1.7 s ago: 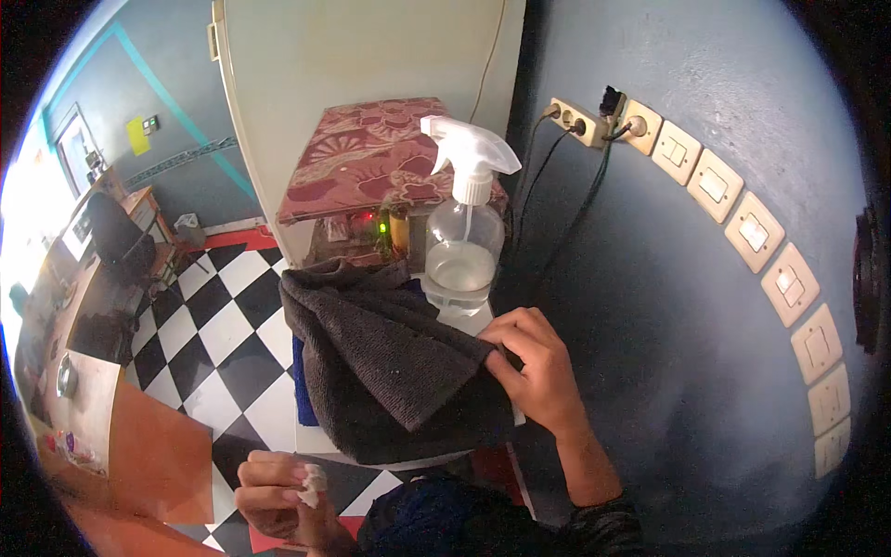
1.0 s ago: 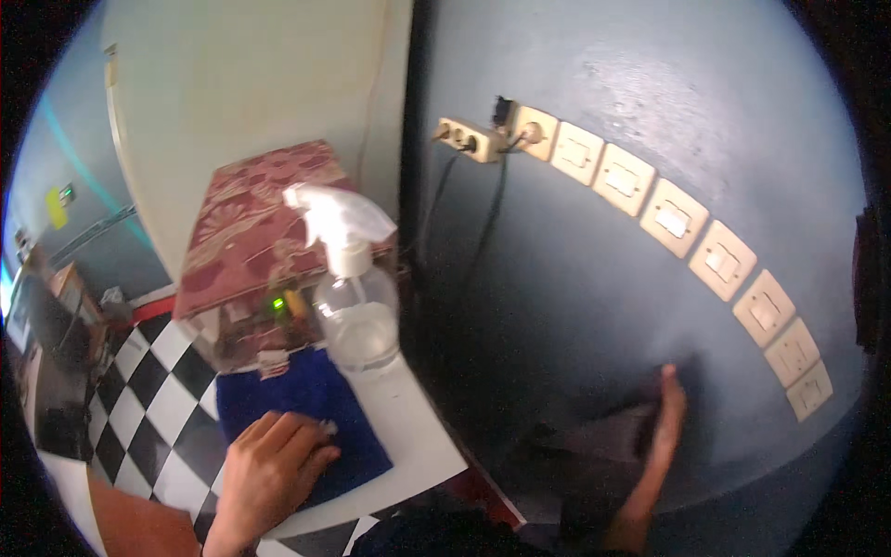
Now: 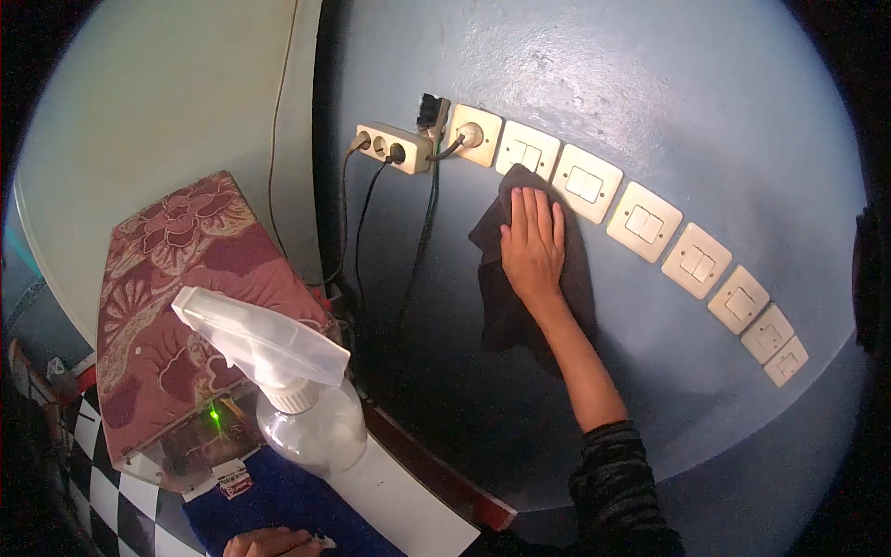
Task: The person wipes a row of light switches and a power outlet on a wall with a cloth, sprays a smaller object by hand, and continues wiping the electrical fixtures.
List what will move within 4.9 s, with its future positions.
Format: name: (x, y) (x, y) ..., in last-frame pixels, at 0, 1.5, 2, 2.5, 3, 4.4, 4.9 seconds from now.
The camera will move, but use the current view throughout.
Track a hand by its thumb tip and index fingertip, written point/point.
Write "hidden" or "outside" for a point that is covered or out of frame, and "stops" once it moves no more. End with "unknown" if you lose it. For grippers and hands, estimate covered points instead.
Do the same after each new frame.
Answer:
dark gray cloth: (526, 276) (521, 240) (536, 241) (565, 263) (553, 238) (523, 281) (513, 272)
right hand: (505, 225)/(517, 188) (488, 174)/(496, 128) (512, 172)/(530, 127) (577, 198)/(602, 159) (526, 163)/(524, 140) (523, 217)/(523, 188) (495, 201)/(493, 170)

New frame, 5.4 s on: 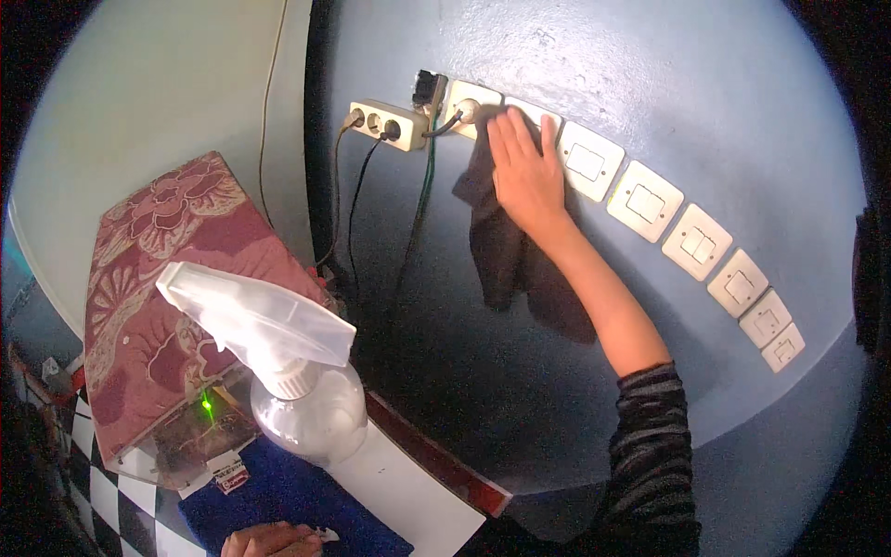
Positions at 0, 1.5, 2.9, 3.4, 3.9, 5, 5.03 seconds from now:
dark gray cloth: (518, 231) (521, 263) (519, 244) (523, 242) (515, 262) (503, 265) (505, 270)
right hand: (496, 157)/(495, 122) (506, 192)/(504, 162) (510, 157)/(511, 131) (519, 152)/(520, 136) (495, 190)/(486, 163) (516, 197)/(518, 165) (520, 199)/(523, 166)

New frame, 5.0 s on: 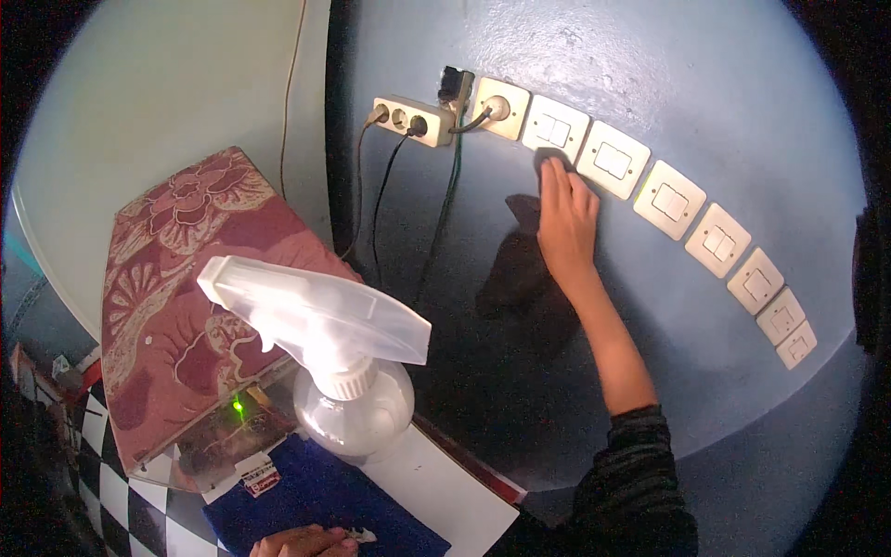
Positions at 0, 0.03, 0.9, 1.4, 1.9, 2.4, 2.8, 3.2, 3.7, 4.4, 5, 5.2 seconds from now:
dark gray cloth: (532, 262) (534, 267) (536, 266) (533, 250) (548, 352) (584, 383) (622, 363) (631, 341) hidden hidden hidden hidden
crumpled white tissue: (359, 536) (360, 536) (359, 538) (352, 544) outside (492, 389) (571, 267) (510, 148) (522, 137) (529, 133) (529, 128) (519, 170)
left hand: outside/(344, 542) outside/(345, 542) outside/(344, 541) outside/(341, 543) outside outside/(568, 552) (580, 264)/(554, 243) (514, 141)/(504, 135) (532, 135)/(502, 117) (536, 136)/(508, 107) (536, 131)/(510, 101) (529, 172)/(508, 149)
right hand: (544, 194)/(547, 162) (549, 196)/(552, 164) (537, 189)/(539, 158) (522, 162)/(520, 128) (561, 320)/(559, 285) (595, 356)/(598, 329) (625, 370)/(626, 345) (632, 359)/(636, 336) unknown

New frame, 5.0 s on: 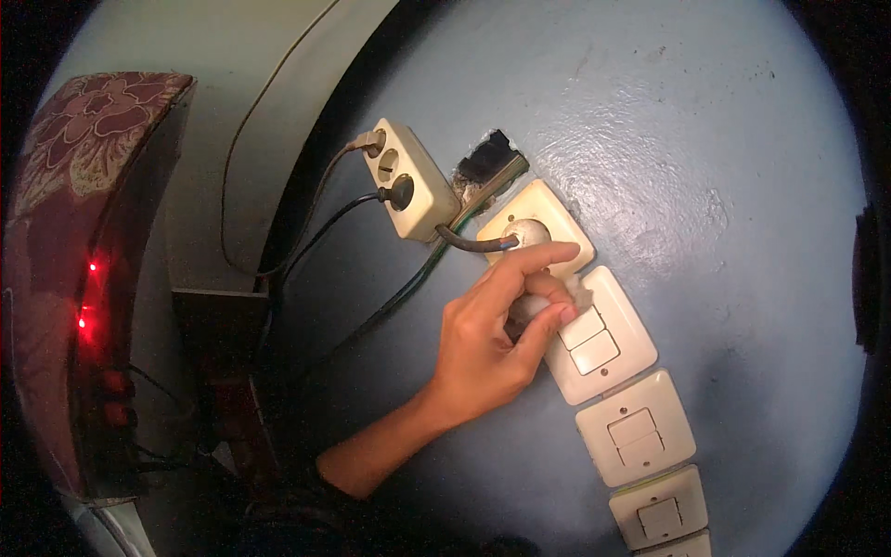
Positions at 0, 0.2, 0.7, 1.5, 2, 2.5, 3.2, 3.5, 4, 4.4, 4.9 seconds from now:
dark gray cloth: hidden hidden hidden (494, 550) outside (488, 458) (491, 435) (484, 469) (463, 462) (471, 478) (455, 467)
crumpled white tissue: (557, 301) (501, 345) (554, 302) (454, 369) outside hidden hidden hidden hidden hidden hidden
left hand: (563, 308)/(558, 242) (512, 353)/(505, 307) (557, 306)/(544, 261) (463, 372)/(422, 325) outside unknown

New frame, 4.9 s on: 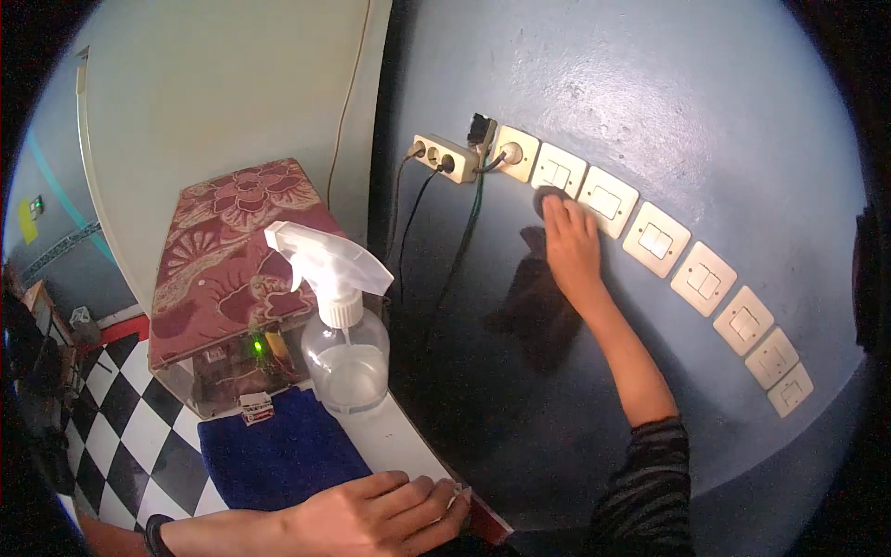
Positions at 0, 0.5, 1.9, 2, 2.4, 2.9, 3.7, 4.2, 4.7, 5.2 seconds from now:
dark gray cloth: (540, 287) (538, 290) (369, 444) stops
crumpled white tissue: (457, 493) (458, 494) (204, 424) (196, 401) (273, 394) (517, 377) (561, 412) stops
clear spray bottle with white trigger: (343, 330) (343, 330) (343, 330) (343, 330) (342, 332) (633, 447) (580, 489) stops
left hand: (425, 511)/(464, 499) (424, 513)/(465, 499) (175, 417)/(163, 359) (166, 395)/(153, 327) (252, 375)/(242, 299) (507, 391)/(533, 321) (563, 423)/(569, 386) (555, 414)/(568, 381) (552, 413)/(562, 371) (558, 430)/(568, 374)
right hand: (553, 223)/(550, 195) (542, 228)/(541, 204) (374, 355)/(396, 294) (336, 332)/(370, 231) (289, 284)/(284, 233) (695, 444)/(641, 377) (576, 473)/(580, 457) (573, 471)/(582, 453) stops

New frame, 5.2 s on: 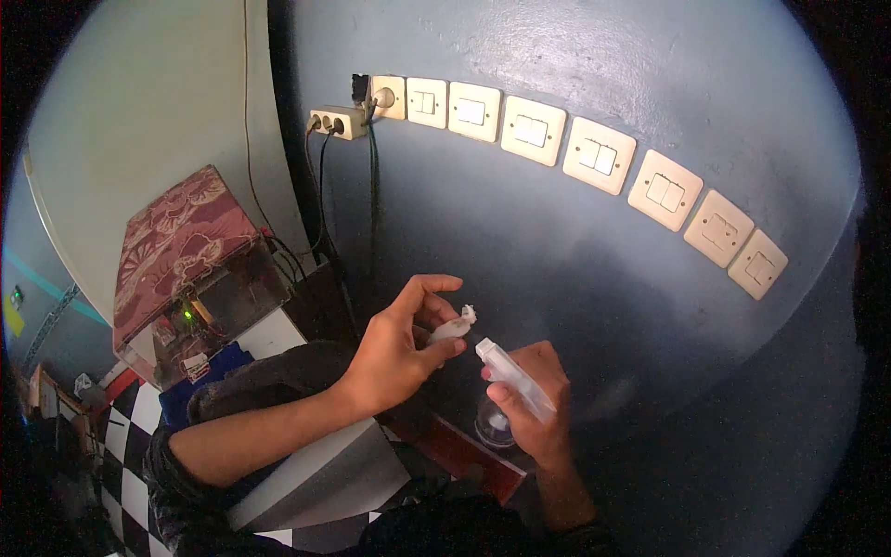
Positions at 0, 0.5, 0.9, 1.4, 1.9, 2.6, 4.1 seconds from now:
crumpled white tissue: (452, 326) (456, 324) (462, 322) (323, 161) (108, 303) (161, 341) (390, 53)
clear spray bottle with white trigger: (504, 400) (503, 406) (508, 401) (456, 343) (217, 272) (186, 278) (186, 278)
left hand: (461, 341)/(455, 281) (464, 346)/(456, 278) (463, 344)/(460, 282) (340, 192)/(310, 111) (99, 311)/(84, 270) (167, 357)/(137, 295) (266, 474)/(259, 415)
right hand: (477, 385)/(495, 362) (478, 390)/(495, 370) (492, 381)/(501, 368) (557, 336)/(510, 245) (173, 208)/(192, 204) (269, 263)/(278, 214) (403, 70)/(403, 73)

